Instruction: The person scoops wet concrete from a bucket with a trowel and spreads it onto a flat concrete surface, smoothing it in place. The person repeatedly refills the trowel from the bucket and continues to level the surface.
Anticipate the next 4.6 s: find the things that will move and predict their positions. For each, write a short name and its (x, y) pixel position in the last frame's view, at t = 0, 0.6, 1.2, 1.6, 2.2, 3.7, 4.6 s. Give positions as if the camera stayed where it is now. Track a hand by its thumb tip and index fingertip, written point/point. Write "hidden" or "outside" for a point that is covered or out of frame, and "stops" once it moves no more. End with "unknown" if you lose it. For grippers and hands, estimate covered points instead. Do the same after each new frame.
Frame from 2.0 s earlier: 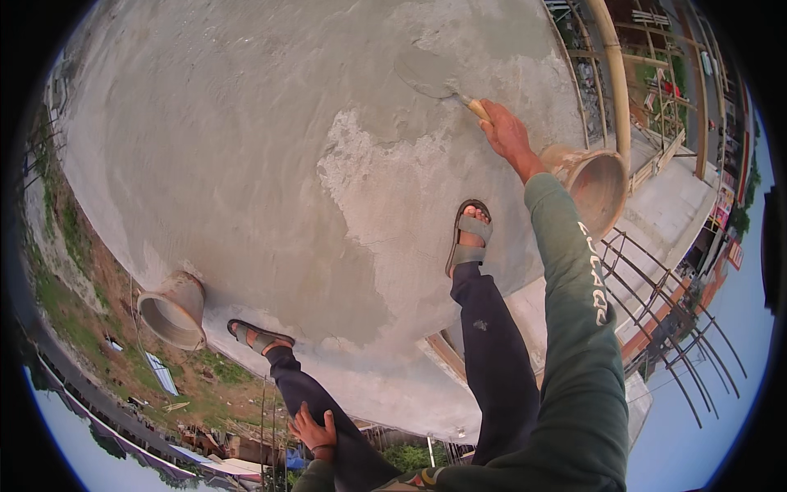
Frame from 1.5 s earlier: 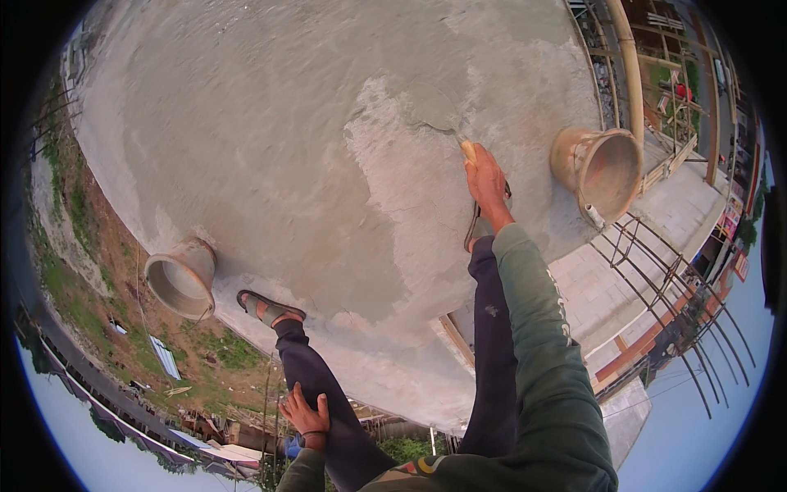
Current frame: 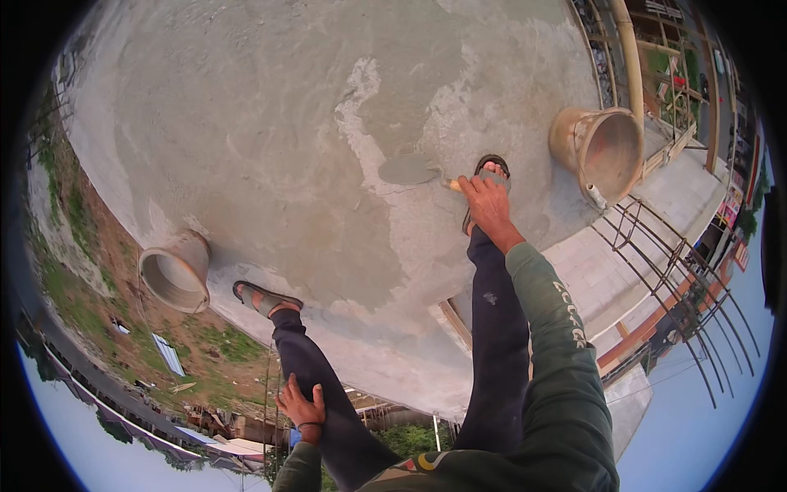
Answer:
rounded trowel with wooden handle: (423, 173) (429, 176) (369, 118) (342, 124) (456, 138) (367, 116) (295, 72)
right hand: (474, 187)/(467, 168) (438, 221)/(448, 213) (377, 165)/(390, 157) (336, 161)/(349, 160) (436, 175)/(448, 178) (410, 131)/(406, 112) (341, 85)/(339, 68)

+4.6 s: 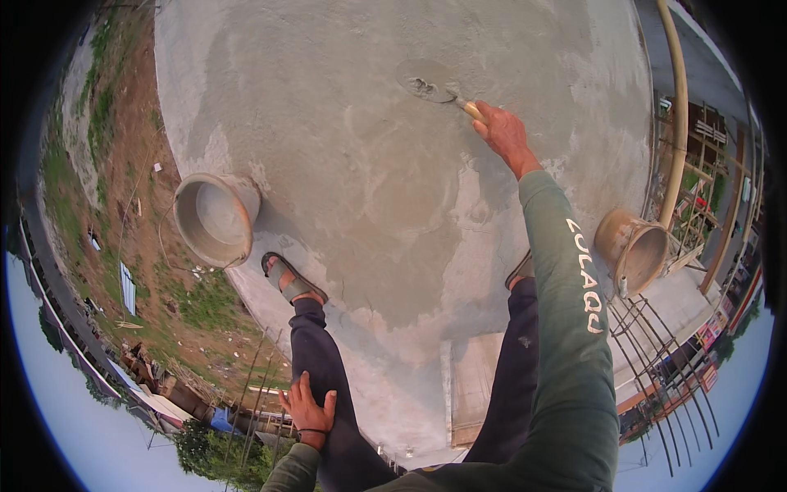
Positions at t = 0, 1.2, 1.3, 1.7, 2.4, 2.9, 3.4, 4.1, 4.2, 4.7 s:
rounded trowel with wooden handle: (439, 89) (398, 130) (397, 104) (392, 64) (489, 36) (405, 33) (378, 33) (354, 60) (333, 44) (315, 14)
right hand: (475, 123)/(478, 108) (440, 147)/(441, 137) (432, 126)/(438, 119) (411, 96)/(421, 98) (488, 60)/(500, 57) (433, 59)/(439, 49) (405, 53)/(412, 43) (339, 94)/(355, 89) (331, 78)/(345, 70) (350, 20)/(360, 11)

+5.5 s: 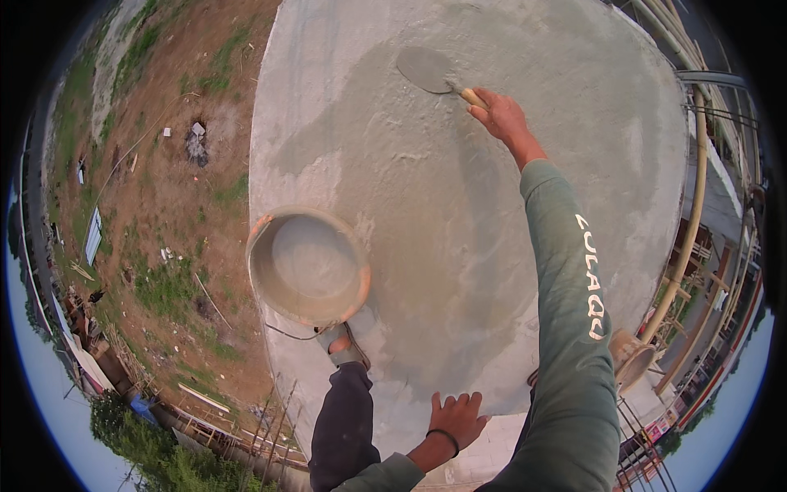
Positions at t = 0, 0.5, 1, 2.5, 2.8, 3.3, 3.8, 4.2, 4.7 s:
rounded trowel with wooden handle: (440, 79) (461, 88) (497, 172) (413, 161) (417, 242) (420, 288) (443, 263) (518, 173) (503, 241)
right hand: (472, 113)/(469, 95) (487, 129)/(489, 111) (499, 212)/(510, 199) (462, 187)/(452, 169) (464, 253)/(455, 241) (466, 281)/(453, 273) (487, 279)/(480, 267) (537, 213)/(541, 194) (534, 275)/(535, 257)

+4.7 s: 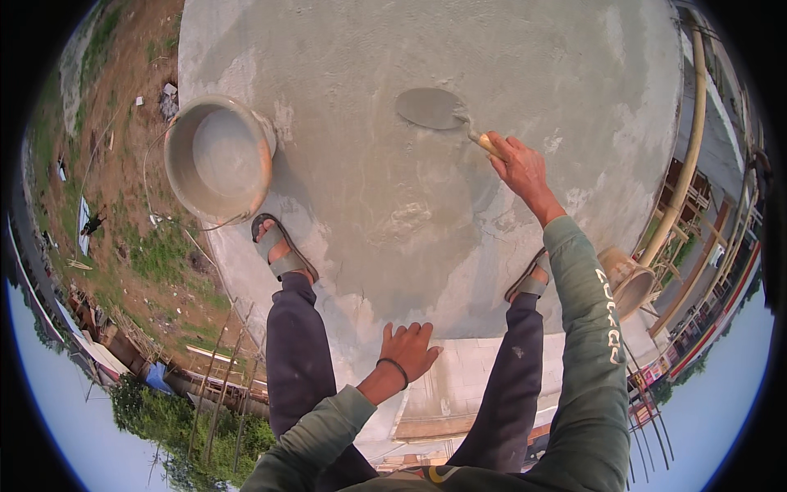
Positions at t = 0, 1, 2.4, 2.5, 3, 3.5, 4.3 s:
rounded trowel with wooden handle: (448, 117) (469, 183) (524, 137) (573, 122) (592, 129) (552, 149) (589, 190)
left hand: (435, 351)/(426, 331) (430, 364)/(424, 344) (422, 355)/(414, 337) (421, 354)/(414, 336) (418, 346)/(410, 330) (425, 340)/(417, 325) (424, 342)/(417, 327)
right hand: (492, 157)/(490, 135) (509, 210)/(504, 191) (542, 190)/(550, 174) (565, 171)/(577, 158) (587, 174)/(599, 164) (567, 196)/(575, 181) (578, 223)/(587, 215)

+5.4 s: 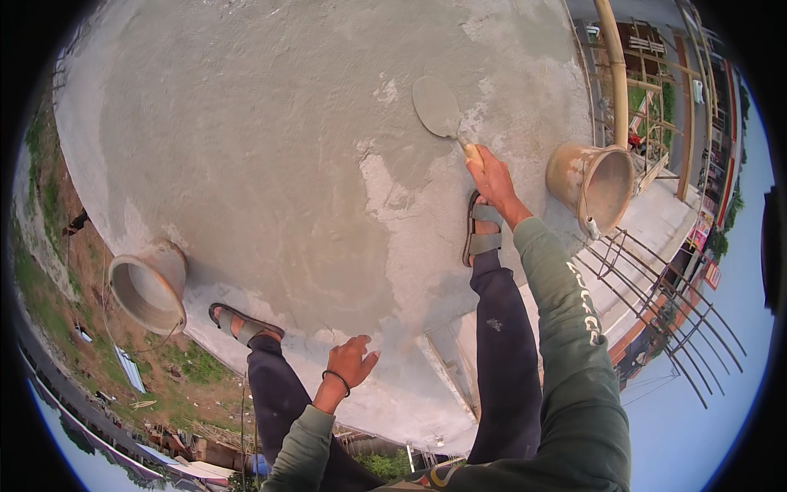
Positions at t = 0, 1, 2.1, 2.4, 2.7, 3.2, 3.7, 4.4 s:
rounded trowel with wooden handle: (444, 118) (404, 146) (348, 246) (339, 240) (401, 237) (401, 250) (419, 236) (400, 250)
left hand: (376, 355)/(367, 342) (360, 374)/(350, 367) (310, 383)/(297, 376) (353, 382)/(340, 369) (345, 336)/(335, 320) (339, 334)/(330, 317) (328, 333)/(318, 317) (332, 332)/(321, 316)
right hand: (472, 161)/(476, 149) (430, 197)/(437, 185) (354, 281)/(364, 275) (352, 274)/(361, 265) (397, 270)/(404, 262) (421, 270)/(426, 261) (428, 262)/(434, 253) (410, 277)/(416, 267)

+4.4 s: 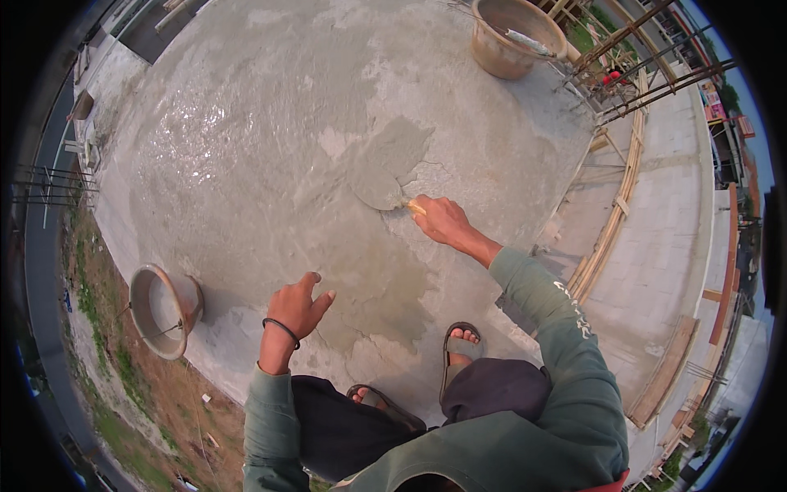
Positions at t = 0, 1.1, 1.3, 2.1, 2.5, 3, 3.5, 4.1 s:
rounded trowel with wooden handle: (387, 194) (407, 188) (428, 186) (466, 177) (425, 165) (405, 210) (435, 210) (489, 188)
right hand: (417, 221)/(419, 210) (424, 225)/(431, 218) (438, 223)/(444, 216) (478, 210)/(486, 197) (451, 206)/(453, 192) (427, 241)/(431, 230) (460, 238)/(462, 226) (495, 224)/(504, 213)

